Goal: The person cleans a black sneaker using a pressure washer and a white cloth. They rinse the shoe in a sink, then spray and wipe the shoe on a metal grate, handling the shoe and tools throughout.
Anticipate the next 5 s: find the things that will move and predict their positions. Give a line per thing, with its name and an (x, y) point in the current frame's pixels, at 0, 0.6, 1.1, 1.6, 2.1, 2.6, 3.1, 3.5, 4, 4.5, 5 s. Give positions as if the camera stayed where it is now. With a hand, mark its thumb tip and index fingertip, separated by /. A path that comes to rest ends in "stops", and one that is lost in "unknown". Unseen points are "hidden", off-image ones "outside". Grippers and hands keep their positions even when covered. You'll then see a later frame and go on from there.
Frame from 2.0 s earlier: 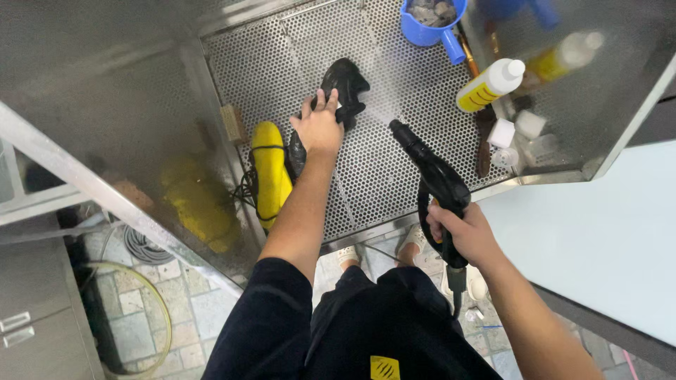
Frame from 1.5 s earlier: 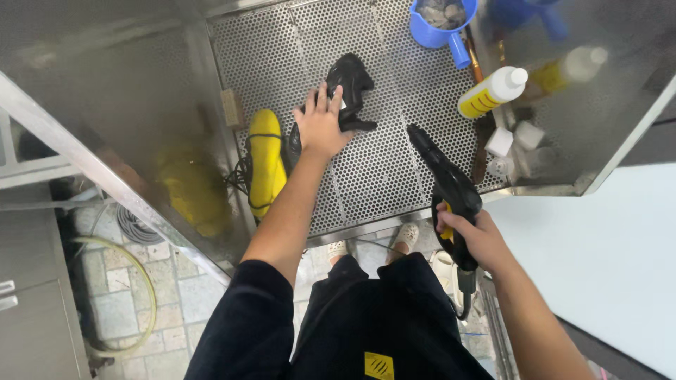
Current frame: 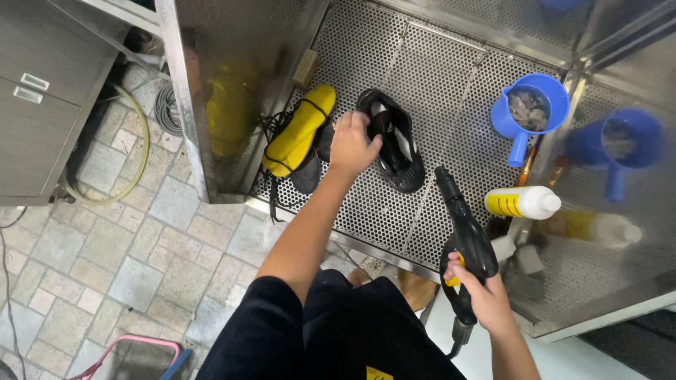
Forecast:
black sneaker with white stripes: (392, 140) (390, 135) (401, 128) (404, 132) (405, 128) (403, 127) (376, 150) (370, 165) (380, 147) (386, 152) (387, 155)
black pressure washer gun: (470, 241) (457, 247) (457, 243) (454, 241) (460, 240) (473, 241) (461, 241) (439, 241) (450, 275) (463, 272) (459, 279)
left hand: (378, 139)/(365, 121) (396, 160)/(405, 104) (407, 102)/(407, 120) (398, 104)/(401, 123) (401, 101)/(399, 118) (405, 123)/(397, 121) (353, 176)/(373, 162) (371, 195)/(358, 180) (361, 145)/(365, 137) (368, 141)/(377, 142) (370, 143)/(381, 144)
right hand: (456, 268)/(452, 257) (444, 276)/(442, 272) (440, 266)/(440, 269) (438, 259)/(439, 266) (443, 268)/(445, 267) (455, 266)/(453, 260) (446, 261)/(444, 259) (426, 266)/(425, 266) (435, 303)/(435, 301) (444, 303)/(444, 303) (439, 307)/(440, 307)

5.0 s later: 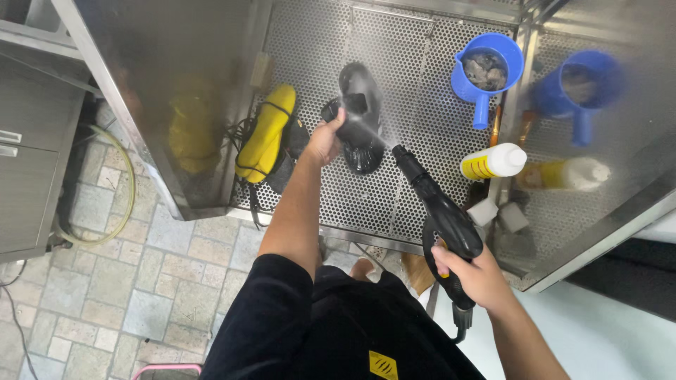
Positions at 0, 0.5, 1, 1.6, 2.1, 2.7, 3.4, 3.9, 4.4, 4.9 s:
black sneaker with white stripes: (360, 118) (362, 115) (367, 107) (342, 121) (346, 122) (352, 126) (354, 133) (356, 133) (369, 135) (368, 110)
black pressure washer gun: (450, 222) (461, 196) (456, 156) (462, 150) (431, 129) (411, 178) stops
left hand: (341, 109)/(352, 109) (358, 126)/(328, 102) (392, 135)/(358, 107) (329, 121)/(346, 125) (318, 108)/(345, 122) (306, 97)/(347, 119) (325, 105)/(352, 130) (327, 104)/(351, 131) (333, 157)/(368, 126) (292, 145)/(270, 108)
right hand: (436, 251)/(437, 251) (445, 221)/(448, 217) (448, 170)/(454, 166) (455, 157)/(477, 154) (415, 149)/(447, 107) (380, 153)/(421, 81) (398, 144)/(420, 92) (400, 151)/(425, 100) (407, 146)/(433, 112) (369, 144)/(393, 127)

